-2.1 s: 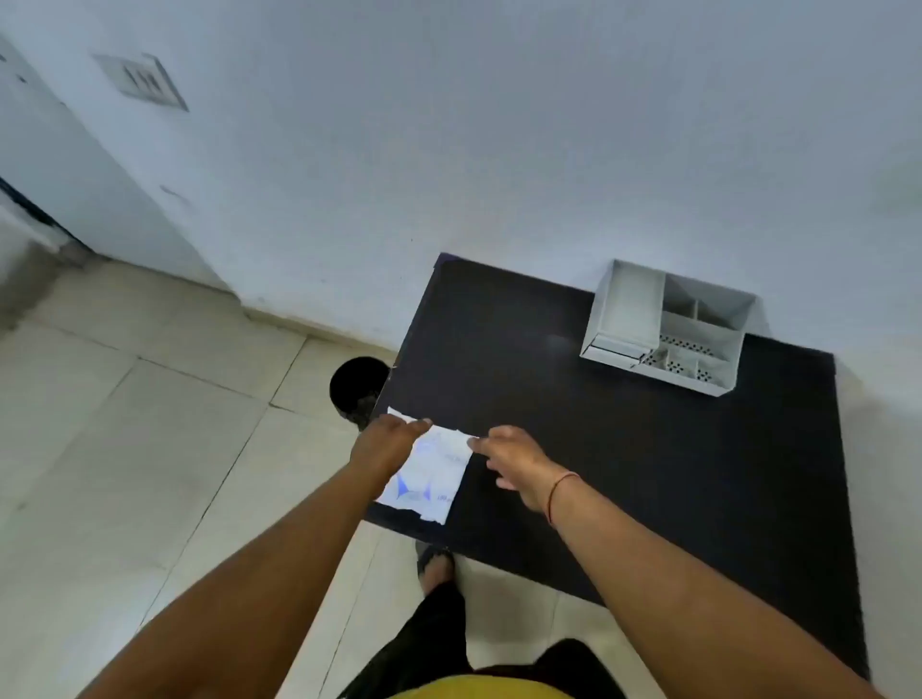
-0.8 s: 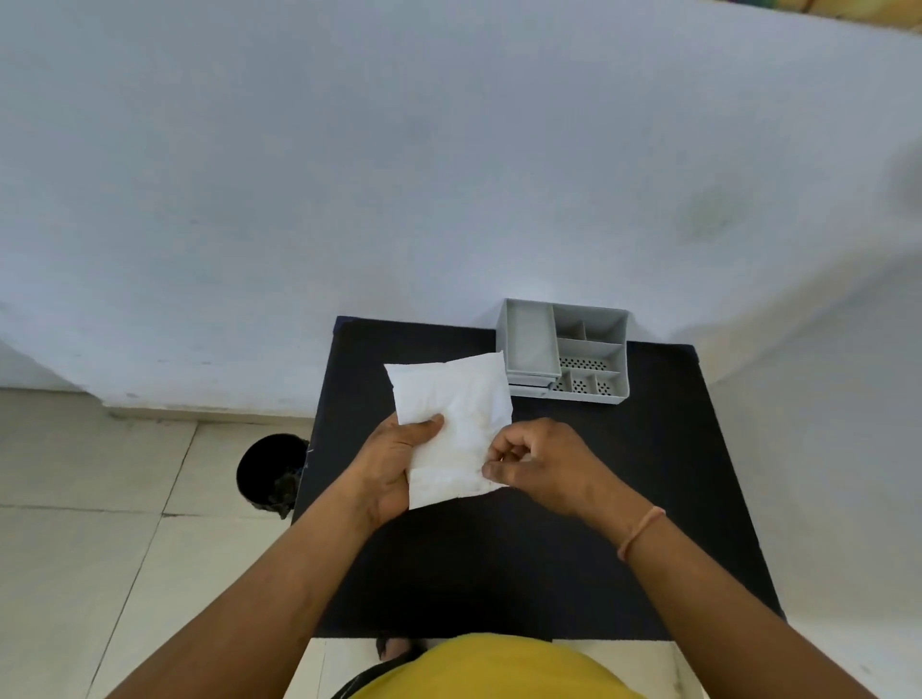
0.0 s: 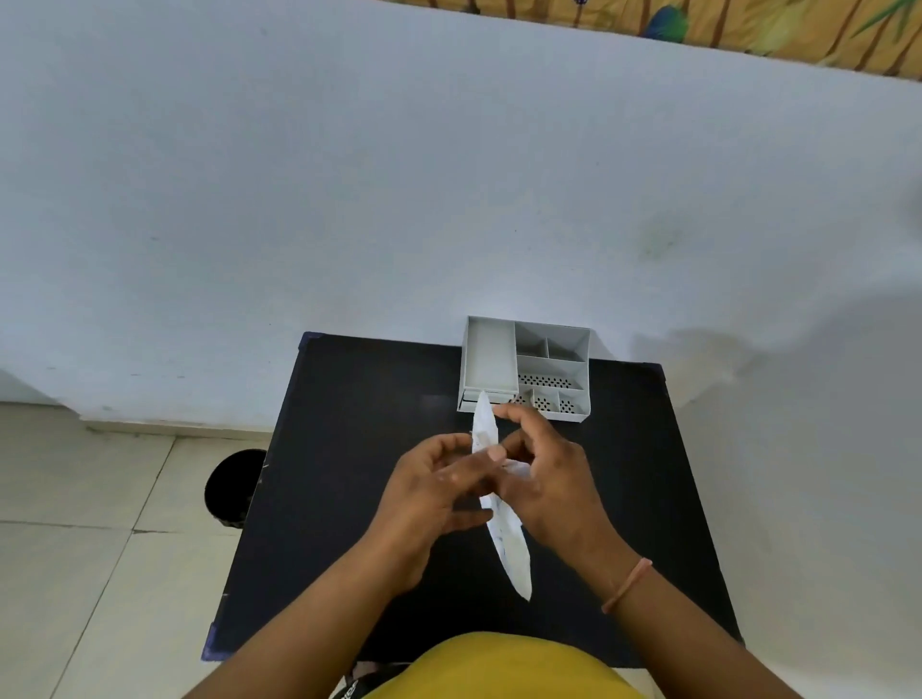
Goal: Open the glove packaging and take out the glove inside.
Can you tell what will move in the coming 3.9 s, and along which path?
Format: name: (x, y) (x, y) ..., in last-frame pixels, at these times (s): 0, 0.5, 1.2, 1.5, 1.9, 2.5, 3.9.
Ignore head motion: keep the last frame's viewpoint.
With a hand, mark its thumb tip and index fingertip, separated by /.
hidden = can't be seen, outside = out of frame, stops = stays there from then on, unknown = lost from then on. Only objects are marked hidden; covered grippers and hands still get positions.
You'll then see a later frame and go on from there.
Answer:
white paper glove packet with blue print: (500, 504) (497, 503) (441, 556) (425, 564) (306, 548) (260, 544) (355, 539)
left hand: (498, 451)/(487, 445) (449, 461)/(461, 462) (439, 478)/(454, 490) (449, 503)/(464, 516) (360, 458)/(380, 460) (354, 481)/(377, 466) (325, 497)/(305, 481)
right hand: (481, 458)/(492, 411) (530, 473)/(533, 450) (474, 505)/(453, 510) (431, 539)/(422, 506) (462, 523)/(441, 496) (453, 522)/(436, 510) (570, 481)/(566, 448)

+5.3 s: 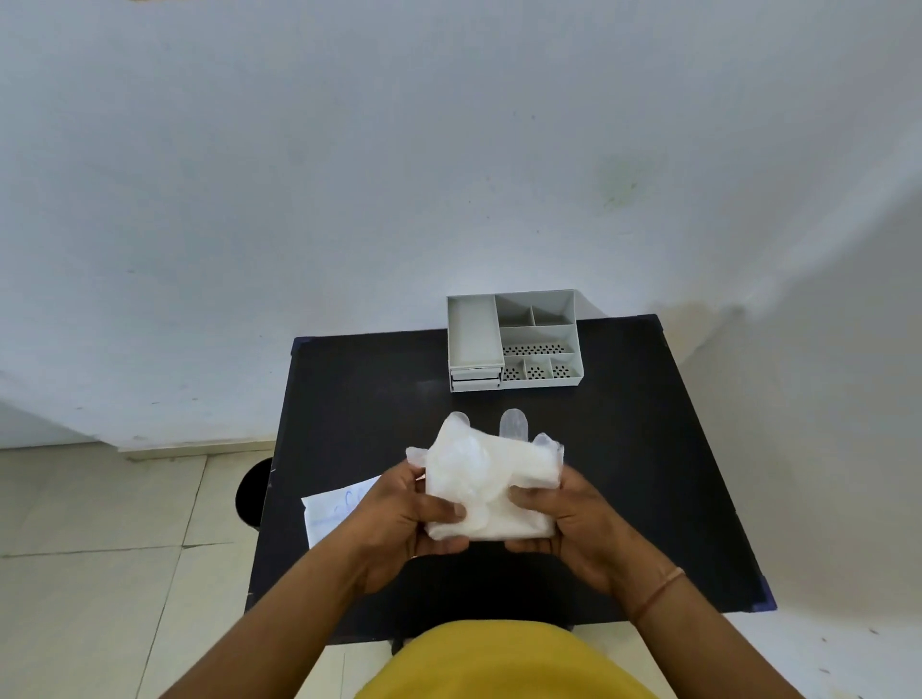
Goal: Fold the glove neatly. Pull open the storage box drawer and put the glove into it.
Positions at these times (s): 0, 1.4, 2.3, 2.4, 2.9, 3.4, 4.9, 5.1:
white translucent glove: (487, 480) (497, 465) (540, 473) (548, 488) (592, 504) (587, 445) (525, 407) (517, 412)
left hand: (466, 518)/(464, 469) (483, 469)/(498, 428) (518, 483)/(531, 454) (527, 494)/(542, 464) (571, 503)/(595, 476) (508, 381)/(515, 390) (464, 419)/(465, 427) (449, 406)/(448, 425)
right hand: (508, 493)/(508, 456) (539, 464)/(534, 407) (579, 457)/(586, 391) (575, 481)/(564, 423) (615, 473)/(586, 475) (607, 456)/(587, 441) (526, 413)/(525, 408) (515, 417)/(518, 413)

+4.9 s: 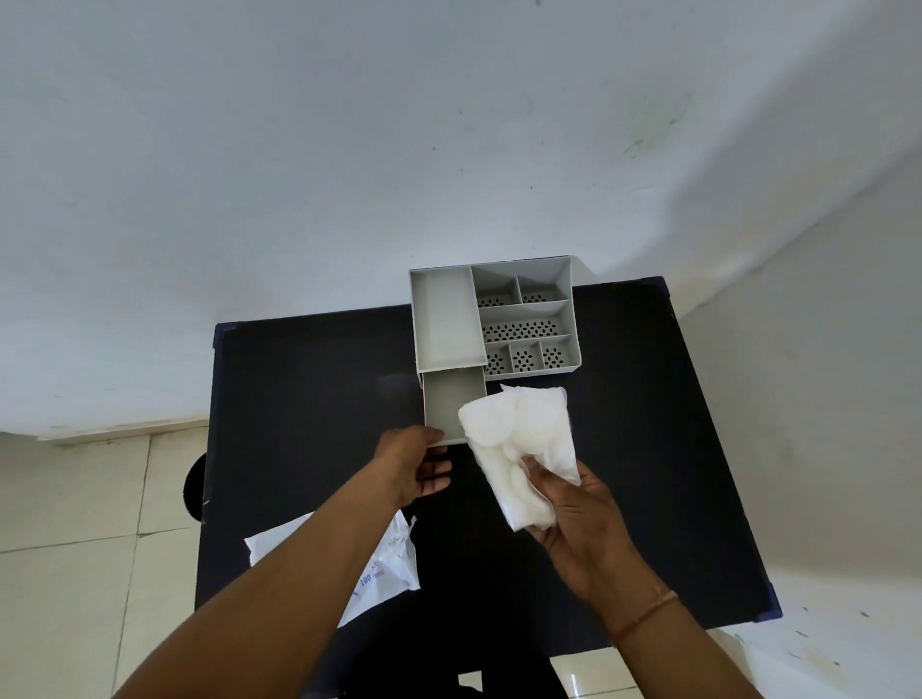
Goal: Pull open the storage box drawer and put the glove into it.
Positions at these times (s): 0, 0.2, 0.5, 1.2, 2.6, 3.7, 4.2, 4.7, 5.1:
white translucent glove: (521, 450) (510, 453) (470, 432) (454, 407) (452, 397) (455, 397) (444, 391) (447, 395) (455, 396)
small gray storage box drawer: (452, 404) (447, 403) (426, 401) (426, 401) (426, 401) (426, 401) (426, 401) (426, 401) (444, 411)
left hand: (440, 436)/(442, 441) (421, 427)/(420, 446) (458, 451)/(456, 440) (441, 420)/(419, 389) (446, 429)/(453, 395) (446, 449)/(461, 396) (450, 444)/(465, 399) (457, 446)/(469, 406) (442, 447)/(451, 435)
right hand: (525, 465)/(520, 446) (509, 466)/(510, 449) (477, 445)/(477, 432) (483, 415)/(481, 402) (462, 411)/(461, 379) (480, 445)/(472, 388) (464, 407)/(467, 389) (469, 421)/(455, 377) (492, 460)/(478, 438)

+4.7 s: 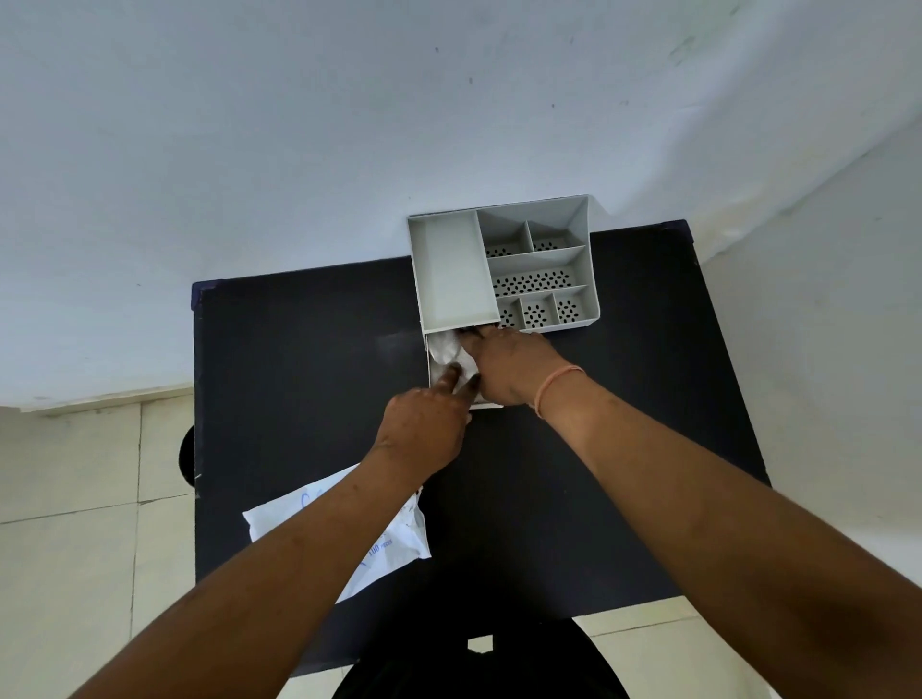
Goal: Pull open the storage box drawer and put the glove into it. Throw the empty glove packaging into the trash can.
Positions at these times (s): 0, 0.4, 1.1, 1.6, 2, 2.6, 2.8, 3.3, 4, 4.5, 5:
white paper glove packet with blue print: (379, 545) (379, 545) (379, 545) (379, 545) (379, 545) (379, 545) (379, 545) (313, 572) outside outside outside
white translucent glove: (454, 356) (463, 357) (467, 357) (468, 339) (462, 338) hidden hidden hidden hidden hidden hidden
small gray storage box drawer: (461, 370) (464, 370) (467, 366) (468, 345) (462, 342) (457, 331) (459, 339) stops
left hand: (467, 410)/(479, 366) (451, 412)/(460, 399) (457, 401)/(450, 392) (449, 361)/(449, 344) (428, 361)/(423, 357) (428, 356)/(425, 336) (403, 385)/(404, 377) (334, 534)/(315, 522) outside/(162, 640) outside outside
right hand: (479, 384)/(462, 335) (505, 425)/(489, 401) (503, 393)/(502, 390) (495, 361)/(489, 350) (491, 348)/(489, 346) (481, 340)/(488, 327) (452, 382)/(455, 383) (377, 520)/(377, 518) outside outside outside

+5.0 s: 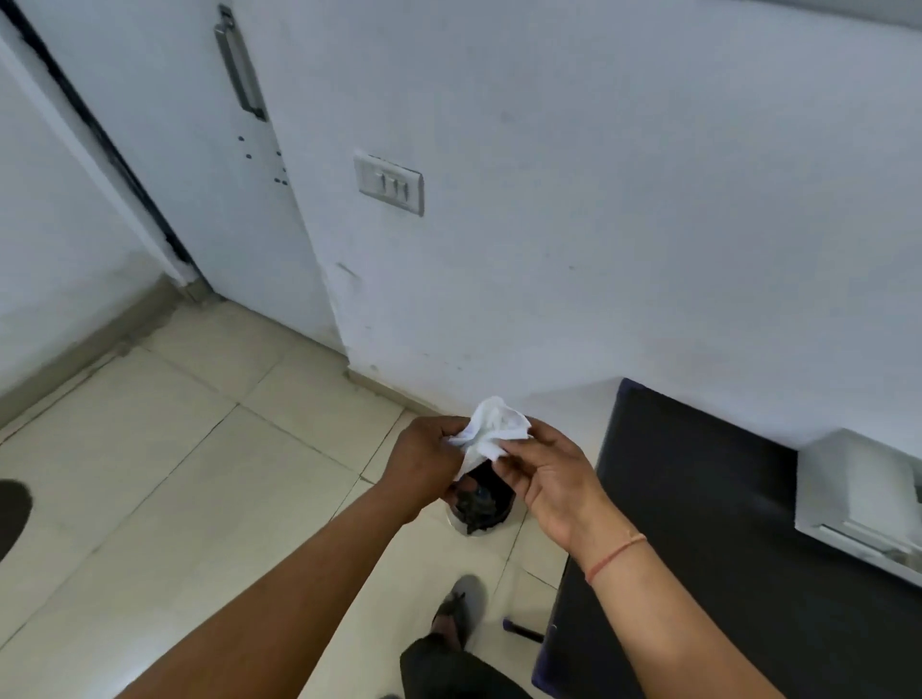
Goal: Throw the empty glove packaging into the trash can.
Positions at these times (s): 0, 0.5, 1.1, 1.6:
white paper glove packet with blue print: (487, 431) (512, 375) (499, 431) (475, 473)
left hand: (463, 444)/(480, 450) (505, 389)/(518, 400) (476, 421)/(475, 432) (465, 463)/(464, 466)
right hand: (501, 448)/(498, 424) (497, 414)/(507, 388) (498, 446)/(500, 449) (482, 483)/(479, 488)

